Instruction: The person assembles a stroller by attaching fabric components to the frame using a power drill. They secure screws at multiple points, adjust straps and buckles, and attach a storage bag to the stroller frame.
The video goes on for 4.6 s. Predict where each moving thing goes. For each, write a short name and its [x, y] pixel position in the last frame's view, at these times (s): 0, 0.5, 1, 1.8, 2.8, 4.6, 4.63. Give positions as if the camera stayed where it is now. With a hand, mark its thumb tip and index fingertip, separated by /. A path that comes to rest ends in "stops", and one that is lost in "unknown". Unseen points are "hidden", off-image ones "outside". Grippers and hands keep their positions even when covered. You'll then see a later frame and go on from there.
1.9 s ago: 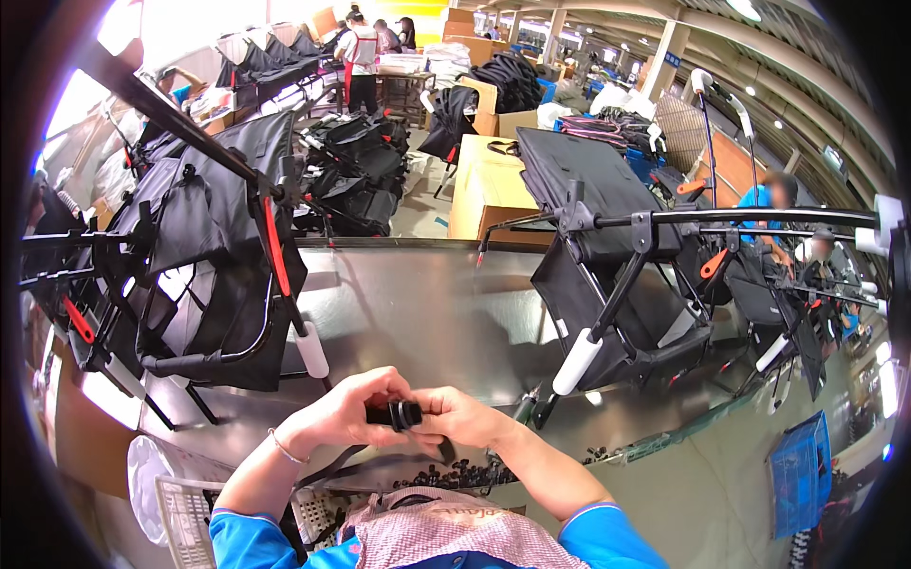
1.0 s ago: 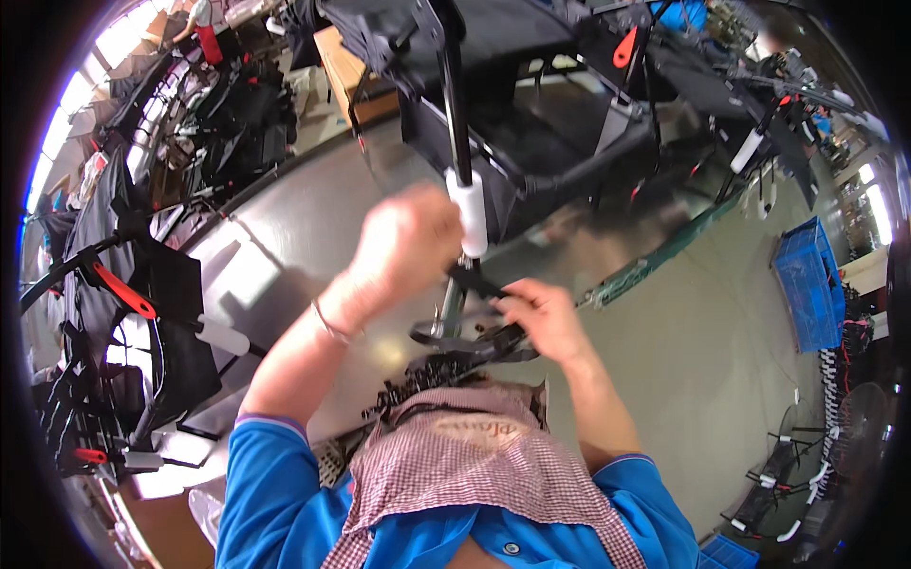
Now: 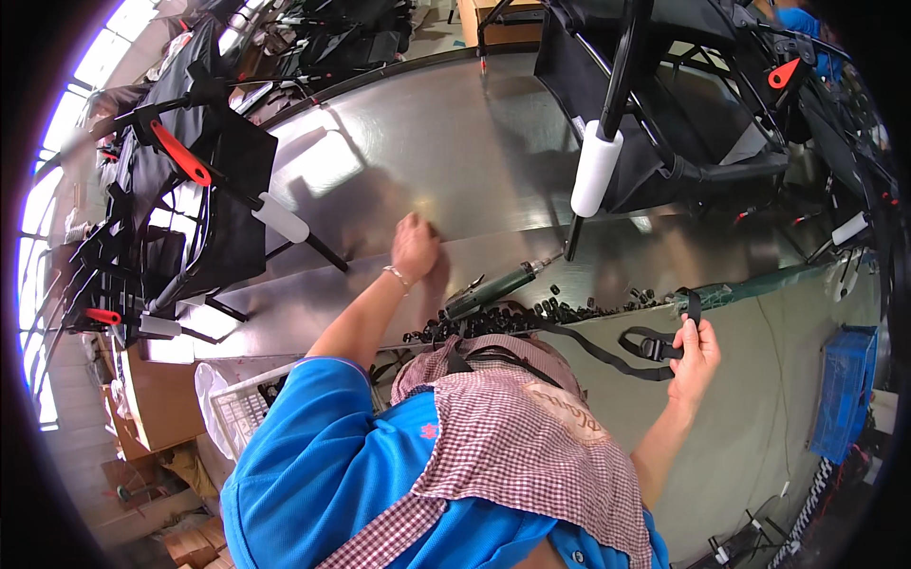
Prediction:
black strap with buckle: [648, 349] [686, 312] [684, 87] [619, 118] outside hidden hidden
black stroller frame with seat: [655, 85] [663, 63] [561, 42] [528, 31] outside [415, 113] [409, 127]
left hand: [427, 232]/[427, 222] [646, 52]/[627, 14] [422, 16]/[437, 8] outside outside [266, 155]/[270, 139] [262, 163]/[263, 149]
right hand: [689, 320]/[683, 318] [733, 285]/[725, 285] [680, 108]/[691, 110] [618, 120]/[615, 125] outside [635, 84]/[611, 86] [610, 87]/[594, 86]

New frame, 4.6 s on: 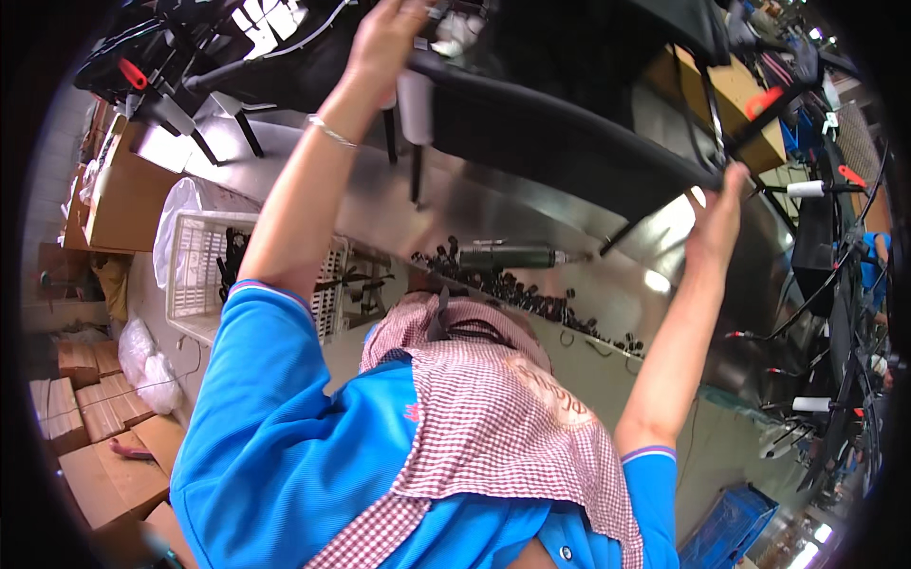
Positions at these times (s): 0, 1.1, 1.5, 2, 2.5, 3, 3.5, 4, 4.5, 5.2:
green power drill: [510, 256] [534, 271] [595, 353] [535, 344] [565, 386] [589, 406] [608, 374] [611, 362] [634, 370] [678, 351]
black stroller frame with seat: [569, 78] [524, 55] stops
screw with black plastic washer: hidden hidden hidden hidden hidden hidden hidden hidden [620, 277] [697, 275]
left hand: [436, 6]/outside [411, 225]/[412, 222] [446, 249]/[446, 245] [449, 251]/[451, 249] [563, 290]/[568, 295] [601, 327]/[599, 333] [623, 294]/[621, 303] [592, 290]/[596, 284] [617, 281]/[620, 277] [645, 204]/[647, 174]
right hand: [738, 172]/[719, 161] [573, 258]/[560, 268] [632, 328]/[604, 315] [511, 347]/[543, 320] [536, 423]/[572, 365] [567, 444]/[594, 389] [583, 407]/[614, 358] [587, 389]/[612, 347] [616, 404]/[634, 353] [663, 377]/[673, 341]

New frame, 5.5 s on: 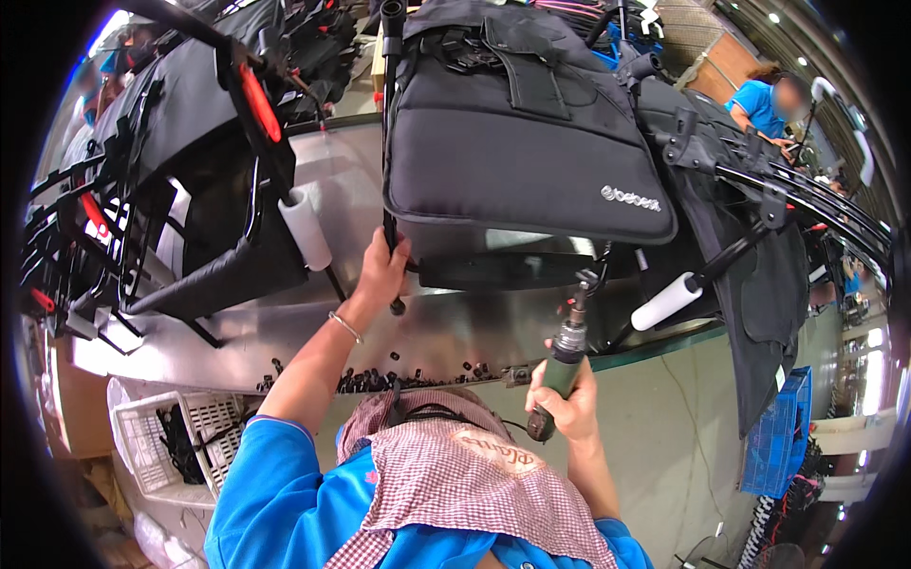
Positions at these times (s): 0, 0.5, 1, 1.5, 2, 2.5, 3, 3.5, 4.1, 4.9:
green power drill: [559, 373] [608, 394] [571, 392] [613, 310] [726, 295] [741, 293] [733, 296] [735, 322] [720, 279] [569, 380]
black stroller frame with seat: [520, 142] [536, 107] [523, 69] [521, 64] [533, 56] [529, 38] [526, 35] [468, 28] [493, 42] [522, 154]
black stroller frame with canopy: [740, 228] [740, 228] [740, 228] [740, 228] [737, 235] [733, 220] [727, 212] [718, 202] [726, 218] [723, 230]
screw with black plastic washer: [587, 277] [657, 297] [570, 308] hidden hidden hidden hidden hidden hidden hidden
left hand: [398, 237]/[394, 240] [413, 164]/[409, 179] [351, 53]/[354, 67] [338, 42]/[347, 47] [390, 3]/[385, 11] outside outside outside outside [284, 79]/[335, 121]
right hand: [532, 393]/[547, 343] [585, 427]/[596, 357] [554, 412]/[560, 377] [597, 329]/[620, 303] [733, 279]/[736, 273] [765, 280]/[748, 267] [752, 286]/[735, 269] [775, 301]/[746, 300] [755, 261]/[736, 252] [571, 400]/[553, 354]

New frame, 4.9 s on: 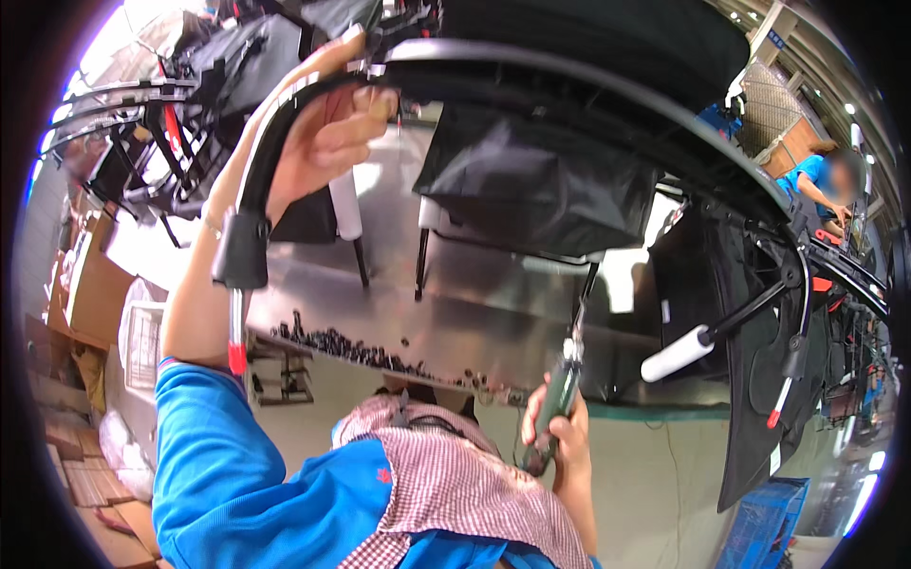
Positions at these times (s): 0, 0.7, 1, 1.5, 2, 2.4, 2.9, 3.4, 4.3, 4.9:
green power drill: [557, 403] [432, 364] [419, 352] [414, 360] [417, 351] [415, 345] [407, 345] [394, 328] [386, 170] [410, 162]
black stroller frame with seat: [263, 114] [235, 138] [188, 151] [206, 145] stops
black stroller frame with seat: [541, 156] [497, 143] [497, 143] [499, 134] [472, 116] [483, 120] [478, 121] [467, 117] [489, 101] [498, 94]
screw with black plastic washer: hidden hidden [411, 264] [428, 267] [427, 263] [424, 256] [418, 257] [406, 235] [401, 82] hidden
left hand: [354, 54]/[385, 93] [331, 199]/[323, 196] [297, 171]/[292, 171] [455, 102]/[449, 100] [438, 92]/[444, 92] [463, 94]/[457, 74] [454, 101]/[455, 83] [451, 87]/[446, 80] [460, 101]/[454, 74] [462, 106]/[455, 80]
right hand: [553, 421]/[548, 375] [436, 392]/[429, 349] [408, 386]/[418, 339] [387, 394]/[421, 343] [387, 385]/[421, 345] [388, 378]/[418, 342] [379, 376]/[409, 351] [362, 356]/[400, 323] [353, 175]/[399, 166] [379, 164]/[418, 157]

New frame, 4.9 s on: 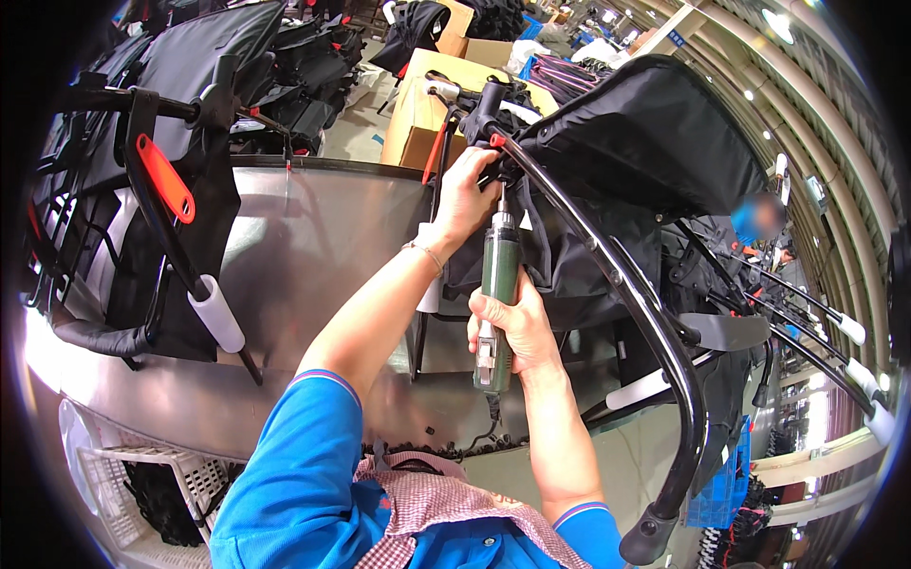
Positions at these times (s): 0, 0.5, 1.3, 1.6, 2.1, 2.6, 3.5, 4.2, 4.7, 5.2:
green power drill: [498, 289] [509, 291] [489, 386] [456, 421] [420, 449] [405, 455] [428, 443] [470, 428] [460, 424] [461, 419]
black stroller frame with seat: [591, 220] [598, 216] [494, 302] [494, 302] [494, 302] [494, 302] [494, 302] [557, 248] [562, 248] [575, 257]
screw with black plastic washer: hidden hidden hidden hidden hidden [341, 387] [382, 361] [448, 335] [438, 335] [440, 329]
left hand: [494, 186]/[494, 156] [496, 175]/[497, 162] [412, 304]/[418, 293] [301, 418]/[298, 411] [303, 430]/[298, 428] [329, 385]/[335, 382] [373, 362]/[377, 357] [464, 213]/[454, 199] [452, 206]/[448, 189] [457, 215]/[457, 207]
right hand: [475, 299]/[488, 271] [499, 296]/[493, 263] [495, 393]/[479, 368] [459, 448]/[445, 408] [414, 490]/[405, 432] [409, 507]/[401, 436] [423, 496]/[419, 426] [449, 477]/[465, 412] [439, 473]/[458, 407] [441, 468]/[462, 401]

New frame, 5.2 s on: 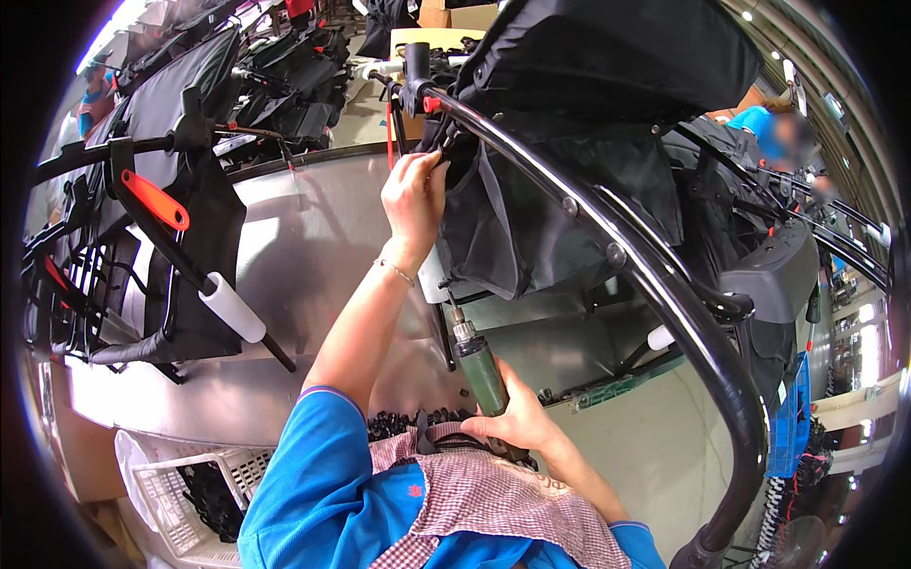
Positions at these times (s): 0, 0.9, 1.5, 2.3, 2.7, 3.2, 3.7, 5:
green power drill: [481, 374] [475, 273] [480, 266] [487, 349] [539, 406] [516, 436] [494, 441] [607, 382]
black stroller frame with seat: [562, 178] [566, 164] [570, 161] [554, 148] [495, 229] [496, 265] [496, 265] [548, 177]
screw with black plastic washer: [446, 283] [449, 164] hidden hidden hidden hidden hidden hidden
screw with black plastic washer: hidden hidden hidden hidden hidden hidden [430, 389] [612, 298]
left hand: [440, 166]/[437, 158] [447, 173]/[439, 143] [446, 162]/[445, 145] [416, 136]/[416, 129] [362, 181]/[368, 170] [404, 413]/[406, 407] [423, 389]/[426, 393] [428, 215]/[568, 100]
right hand: [461, 428]/[482, 356] [445, 311]/[468, 261] [457, 295]/[465, 263] [457, 359]/[462, 322] [533, 422]/[527, 393] [508, 458]/[505, 426] [484, 483]/[491, 426] [593, 416]/[595, 365]

